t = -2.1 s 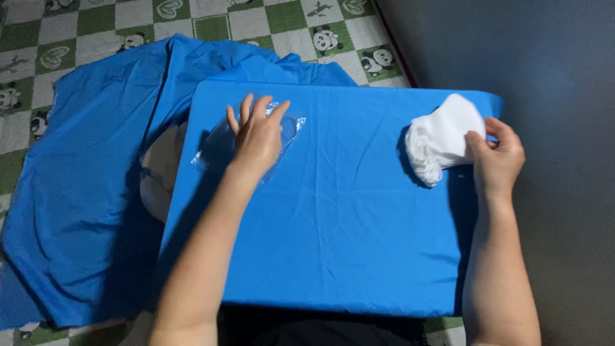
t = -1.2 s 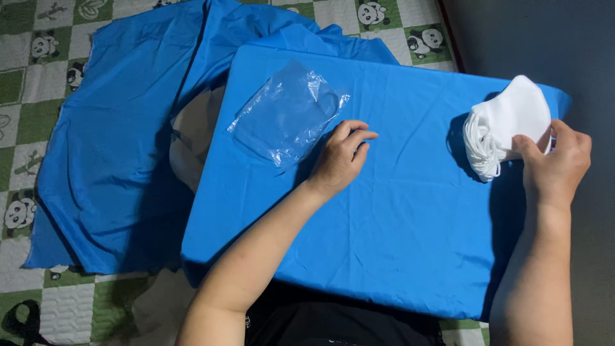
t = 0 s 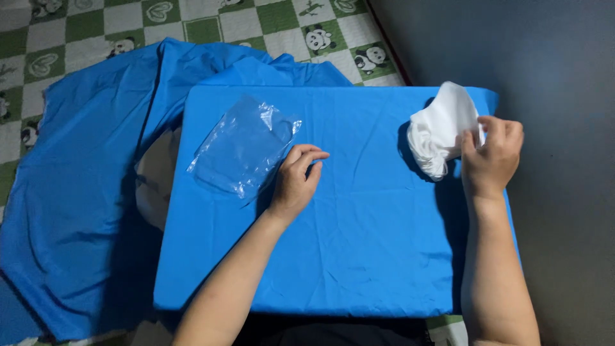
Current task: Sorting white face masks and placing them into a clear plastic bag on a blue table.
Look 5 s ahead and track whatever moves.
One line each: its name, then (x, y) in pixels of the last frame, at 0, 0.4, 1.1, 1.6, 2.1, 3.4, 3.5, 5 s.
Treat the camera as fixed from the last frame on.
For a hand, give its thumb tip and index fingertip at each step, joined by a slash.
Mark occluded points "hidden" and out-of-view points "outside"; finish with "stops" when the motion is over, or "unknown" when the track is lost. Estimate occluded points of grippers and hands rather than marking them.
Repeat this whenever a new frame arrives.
white face mask: (449, 117) (400, 122) (355, 147) (352, 152) (356, 155) (356, 155) (356, 155) hidden
white face mask: hidden (453, 121) (453, 121) (453, 121) (453, 121) (454, 121) (454, 118) (351, 152)
left hand: (318, 161)/(327, 154) (333, 165)/(322, 132) (307, 152)/(312, 139) (306, 163)/(312, 145) (312, 162)/(313, 146) (313, 161)/(314, 146) (313, 161)/(315, 146) (310, 171)/(312, 153)
right hand: (470, 134)/(480, 123) (420, 148)/(424, 137) (376, 167)/(370, 150) (374, 171)/(366, 158) (462, 140)/(494, 119) (476, 138)/(478, 122) (481, 131)/(483, 126) (377, 169)/(369, 152)

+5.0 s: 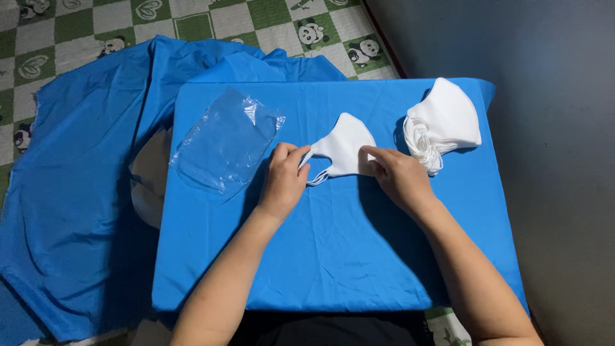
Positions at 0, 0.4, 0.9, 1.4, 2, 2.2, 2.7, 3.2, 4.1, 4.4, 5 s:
white face mask: (448, 115) (448, 115) (449, 112) (447, 111) (364, 139) (357, 137) (349, 147) stops
left hand: (306, 166)/(308, 148) (315, 158)/(309, 144) (310, 157)/(309, 144) (308, 157)/(309, 144) (340, 175)/(316, 125) (316, 157)/(312, 130) (310, 163)/(310, 144) (318, 163)/(309, 144) (313, 160)/(308, 146) stops
right hand: (374, 163)/(365, 145) (443, 125)/(453, 108) (450, 134)/(484, 116) (473, 125)/(480, 122) (397, 149)/(401, 137) (388, 151)/(395, 124) (376, 159)/(371, 140) (400, 143)/(399, 127) (455, 136)/(480, 118) (454, 135)/(482, 114) (455, 133)/(476, 112)

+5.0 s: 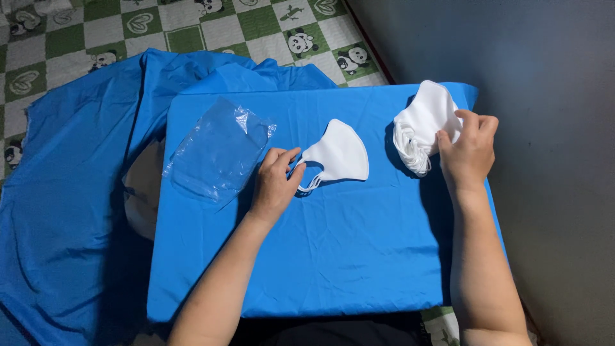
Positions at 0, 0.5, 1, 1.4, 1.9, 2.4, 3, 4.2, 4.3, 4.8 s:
white face mask: (430, 114) (410, 114) (342, 148) (338, 151) (341, 153) (341, 153) (341, 153) hidden hidden hidden
white face mask: hidden (437, 115) (437, 115) (437, 115) (437, 115) (429, 116) (413, 115) (338, 150) stops
left hand: (303, 164)/(298, 149) (314, 164)/(300, 133) (303, 163)/(301, 142) (303, 172)/(302, 152) (307, 166)/(298, 149) (304, 166)/(297, 151) (312, 162)/(301, 142) (306, 171)/(301, 151) (306, 170)/(303, 152) (310, 165)/(299, 148)
right hand: (441, 135)/(460, 114) (436, 133)/(439, 130) (368, 162)/(368, 135) (364, 163)/(357, 150) (440, 131)/(464, 108) (436, 138)/(458, 119) (437, 128)/(442, 123) (364, 163)/(359, 149) (365, 165)/(358, 150) (439, 129)/(461, 110)

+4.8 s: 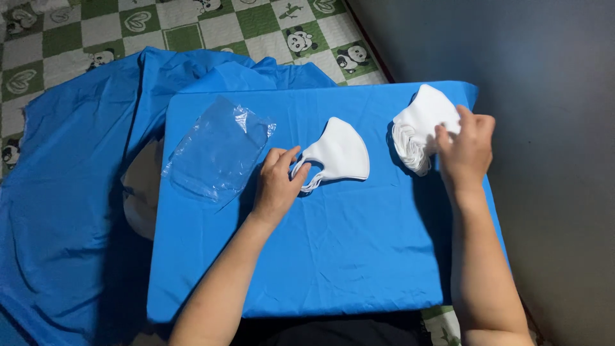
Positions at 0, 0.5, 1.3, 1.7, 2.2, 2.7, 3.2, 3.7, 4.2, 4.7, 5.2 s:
white face mask: (430, 115) (430, 115) (429, 115) (430, 112) (380, 126) (343, 143) (339, 149) stops
left hand: (309, 165)/(298, 148) (307, 166)/(299, 149) (306, 166)/(299, 148) (305, 168)/(299, 149) (337, 185)/(315, 134) (303, 161)/(299, 137) (304, 172)/(301, 152) (311, 165)/(300, 148) (307, 163)/(300, 148) stops
right hand: (439, 129)/(460, 109) (440, 135)/(463, 120) (440, 134)/(455, 128) (441, 133)/(450, 133) (393, 147)/(404, 145) (373, 161)/(362, 145) (363, 163)/(357, 152) (415, 138)/(413, 125) (445, 135)/(467, 122) (444, 137)/(466, 119) (443, 137)/(464, 115)

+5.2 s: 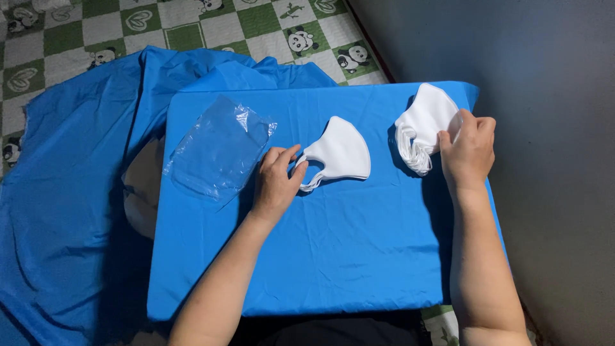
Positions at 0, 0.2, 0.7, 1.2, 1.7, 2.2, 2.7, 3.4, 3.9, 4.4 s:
white face mask: (430, 115) (430, 115) (425, 105) (350, 139) (341, 148) stops
white face mask: hidden hidden hidden (435, 120) (435, 120) (435, 120) (435, 120) (432, 116) (431, 115) (418, 109)
right hand: (443, 136)/(463, 114) (443, 136)/(460, 114) (459, 121)/(458, 118) (376, 153)/(381, 133) (368, 160)/(364, 142) (369, 164)/(360, 147) (381, 156)/(374, 139) (441, 138)/(467, 117) (443, 138)/(464, 114) (446, 124)/(449, 125)

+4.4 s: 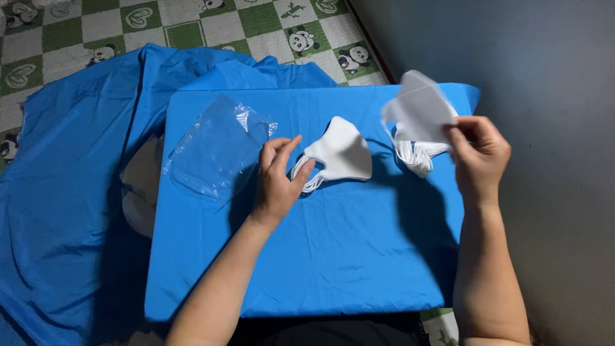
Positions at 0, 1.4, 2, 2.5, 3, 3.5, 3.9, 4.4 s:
white face mask: (420, 109) (341, 150) (343, 151) (343, 151) (343, 151) (343, 151) hidden hidden
white face mask: hidden (432, 118) (432, 118) (430, 118) (429, 119) (403, 121) (353, 139) (343, 149)
left hand: (311, 161)/(299, 136) (312, 168)/(302, 148) (312, 167)/(300, 146) (311, 167)/(299, 146) (309, 167)/(297, 147) (320, 170)/(305, 134) (311, 166)/(303, 135) (304, 167)/(303, 146)
right hand: (448, 125)/(451, 125) (366, 164)/(362, 150) (431, 130)/(440, 112) (439, 139)/(463, 121) (455, 130)/(461, 128) (431, 137)/(437, 132) (382, 154)/(389, 129) (371, 160)/(368, 142)

